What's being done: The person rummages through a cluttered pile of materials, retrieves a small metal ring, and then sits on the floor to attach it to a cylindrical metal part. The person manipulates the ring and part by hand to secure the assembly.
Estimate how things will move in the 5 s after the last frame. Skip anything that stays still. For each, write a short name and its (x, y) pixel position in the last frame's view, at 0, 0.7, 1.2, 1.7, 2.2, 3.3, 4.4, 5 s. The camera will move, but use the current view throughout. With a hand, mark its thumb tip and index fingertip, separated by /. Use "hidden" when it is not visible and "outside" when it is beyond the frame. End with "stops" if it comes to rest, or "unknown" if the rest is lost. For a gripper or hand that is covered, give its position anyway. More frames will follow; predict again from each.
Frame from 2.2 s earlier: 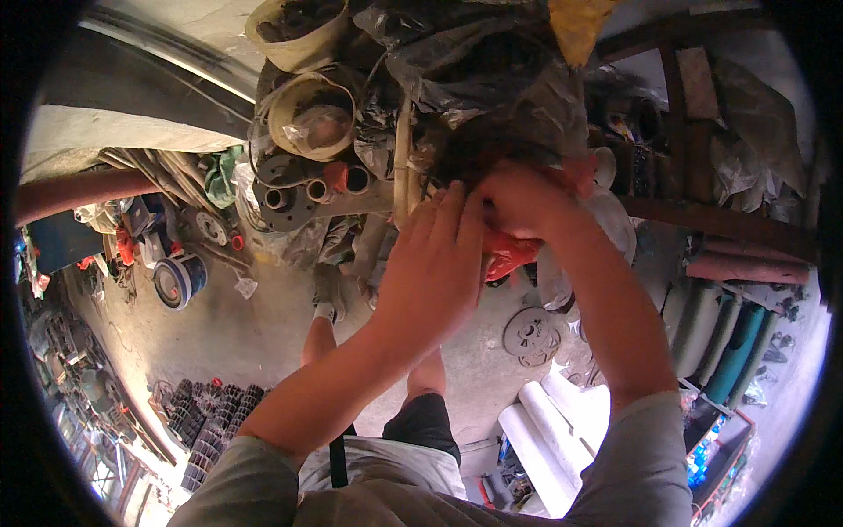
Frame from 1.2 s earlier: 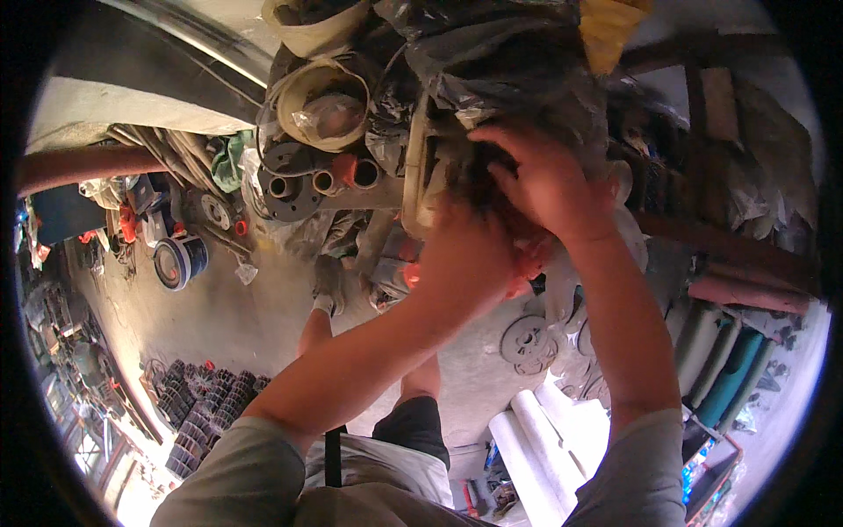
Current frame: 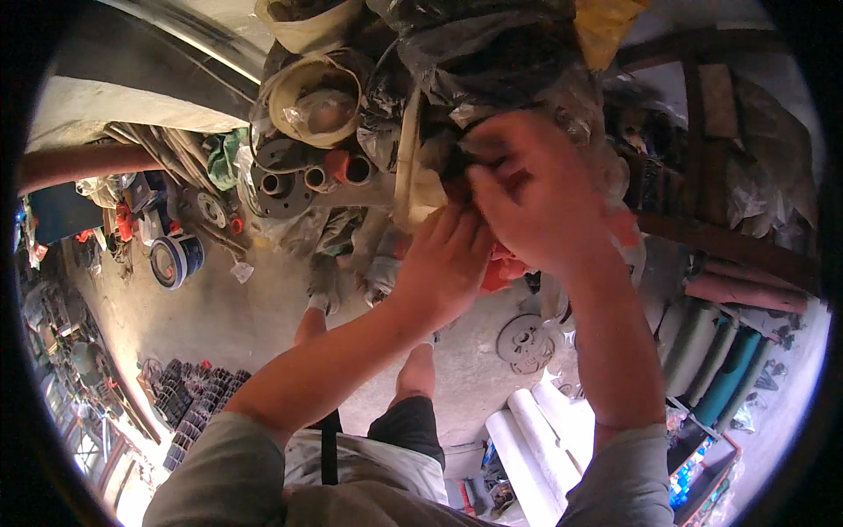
small clear plastic bag of rings: (482, 148) (537, 181) (491, 337) (236, 499) (217, 506) hidden (215, 481) (205, 446)
small beige cup of metal parts: hidden hidden hidden (244, 484) outside (543, 369) (256, 353) (83, 287)
left hand: (480, 262)/(487, 227) (476, 244)/(463, 203) (408, 362)/(402, 259) (190, 484)/(185, 434) (177, 473)/(196, 459) (269, 507)/(280, 509) (197, 467)/(205, 467) (204, 448)/(204, 445)
right hand: (484, 162)/(493, 130) (604, 150)/(575, 144) (659, 279)/(601, 254) outside outside/(231, 523) (564, 190)/(569, 167) (256, 346)/(262, 334) (87, 293)/(88, 289)

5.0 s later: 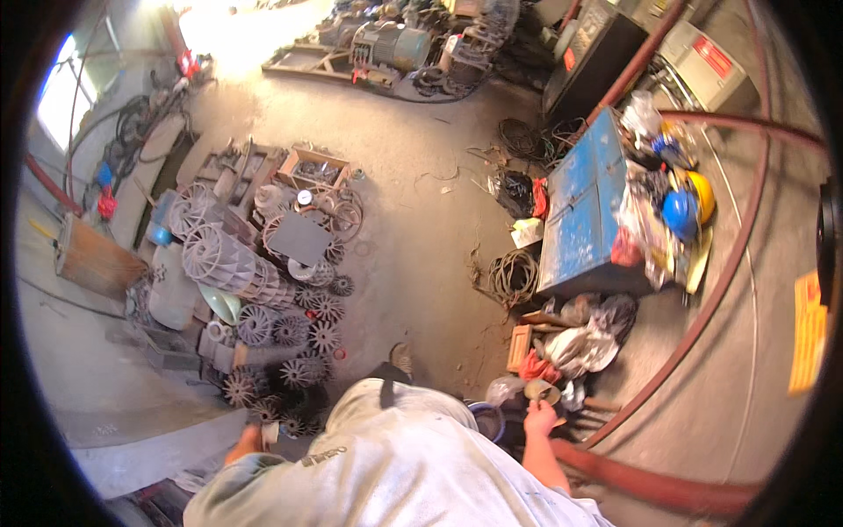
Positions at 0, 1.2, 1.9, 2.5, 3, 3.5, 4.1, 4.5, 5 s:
small clear plastic bag of rings: (269, 432) (303, 94) (253, 82) (195, 43) (205, 49) (197, 22) (194, 31) (184, 21) (173, 28)
small beige cup of metal parts: (541, 391) (423, 68) (309, 26) (272, 11) (252, 5) (238, 2) (226, 1) (213, 5) (201, 9)
left hand: (262, 422)/(270, 429) (294, 91)/(302, 91) (247, 86)/(254, 84) (191, 42)/(193, 44) (201, 49)/(204, 51) (196, 22)/(198, 21) (193, 32)/(195, 32) (182, 22)/(184, 21) (178, 33)/(179, 34)
right hand: (533, 402)/(534, 404) (423, 69)/(425, 70) (313, 26)/(312, 27) (279, 31)/(282, 32) (252, 5)/(253, 6) (253, 16)/(255, 16) (227, 1)/(228, 1) (221, 7)/(223, 7) (202, 9)/(202, 9)

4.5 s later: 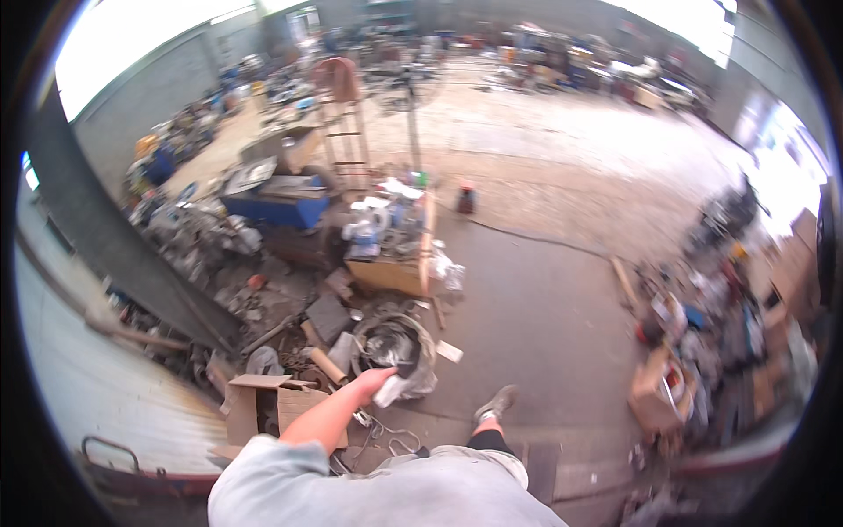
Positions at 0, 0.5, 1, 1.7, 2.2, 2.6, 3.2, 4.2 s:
small clear plastic bag of rings: (390, 390) (451, 223) (478, 145) (471, 79) (444, 62) (405, 72) (350, 70) (279, 78)
small beige cup of metal parts: (596, 407) (613, 252) (564, 154) (520, 90) (472, 77) (444, 71) (393, 71) (305, 70)
left hand: (395, 371)/(401, 382) (412, 320)/(411, 325) (475, 151)/(480, 154) (467, 87)/(471, 88) (439, 69)/(442, 70) (400, 79)/(403, 79) (346, 76)/(349, 76) (276, 84)/(279, 84)
right hand: (526, 518)/(531, 520) (609, 260)/(612, 260) (588, 185)/(591, 185) (523, 90)/(527, 91) (488, 84)/(490, 86) (445, 69)/(447, 70) (394, 72)/(396, 72) (307, 69)/(308, 69)

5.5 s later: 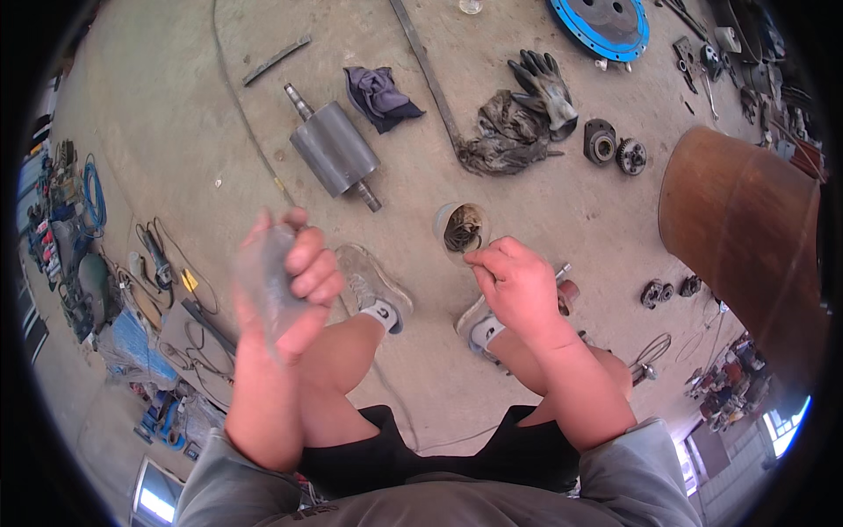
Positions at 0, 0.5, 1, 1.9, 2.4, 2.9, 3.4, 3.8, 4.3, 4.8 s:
small clear plastic bag of rings: (270, 283) (186, 331) (313, 233) (296, 244) stops
small beige cup of metal parts: (461, 228) (407, 176) (417, 215) (409, 195) stops
small metal ring: hidden hidden hidden hidden hidden hidden hidden (406, 214) (376, 251) (362, 274)
left hand: (265, 217)/(300, 215) (160, 278)/(181, 264) (294, 235)/(297, 231) (311, 223)/(305, 215) (333, 233)/(331, 224) (343, 229)/(342, 220) (339, 222)/(341, 214) (354, 232)/(359, 216) (355, 256)/(361, 242) (350, 281)/(342, 277)
right hand: (483, 270)/(476, 263) (440, 187)/(433, 183) (446, 214)/(443, 210) (425, 186)/(423, 184) (428, 186)/(426, 185) (429, 186)/(429, 186) (425, 192)/(429, 184) (403, 213)/(408, 208) (383, 248)/(381, 239) (374, 283)/(365, 271)

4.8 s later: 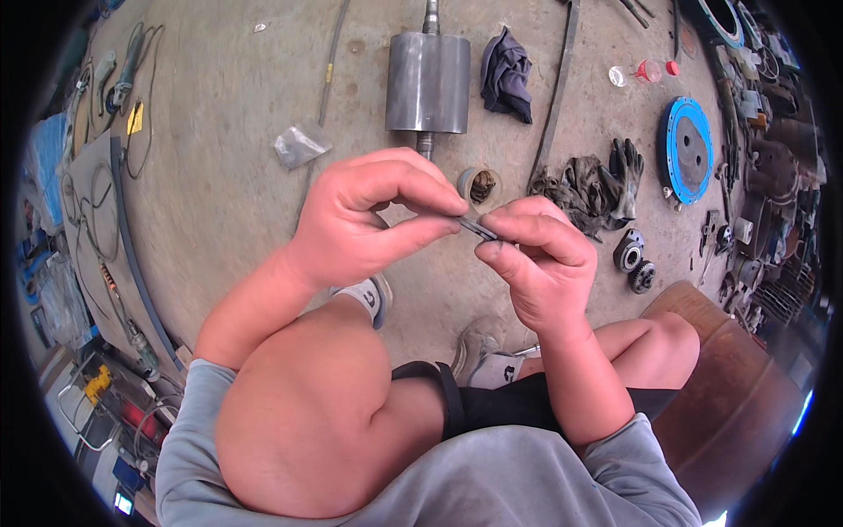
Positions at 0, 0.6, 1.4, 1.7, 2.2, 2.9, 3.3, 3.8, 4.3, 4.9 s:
small metal ring: (478, 229) (479, 212) (423, 196) (418, 191) (422, 183) (424, 177) (425, 176) (425, 174) (425, 169) (425, 160)
left hand: (440, 228)/(449, 213) (395, 200)/(406, 197) (418, 194)/(419, 193) (413, 189)/(412, 184) (413, 183)/(411, 179) (419, 180)/(414, 167) (419, 177)/(415, 165) (420, 178)/(417, 173) (419, 173)/(418, 171) (419, 160)/(419, 162)
right hand: (478, 254)/(487, 227) (483, 209)/(472, 197) (432, 199)/(434, 193) (425, 190)/(424, 188) (430, 182)/(428, 182) (435, 179)/(434, 173) (434, 183)/(438, 171) (429, 176)/(438, 163) (431, 172)/(439, 160) (432, 166)/(438, 158)

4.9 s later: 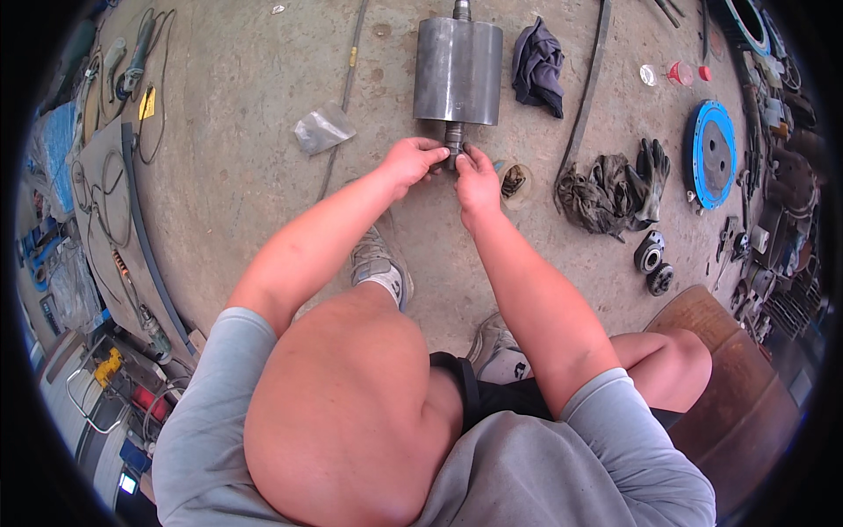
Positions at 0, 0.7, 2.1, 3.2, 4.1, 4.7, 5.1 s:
right hand: (460, 157)/(465, 148) (457, 144)/(467, 137) (459, 146)/(468, 139) (500, 160)/(503, 155) (459, 142)/(462, 149) stops

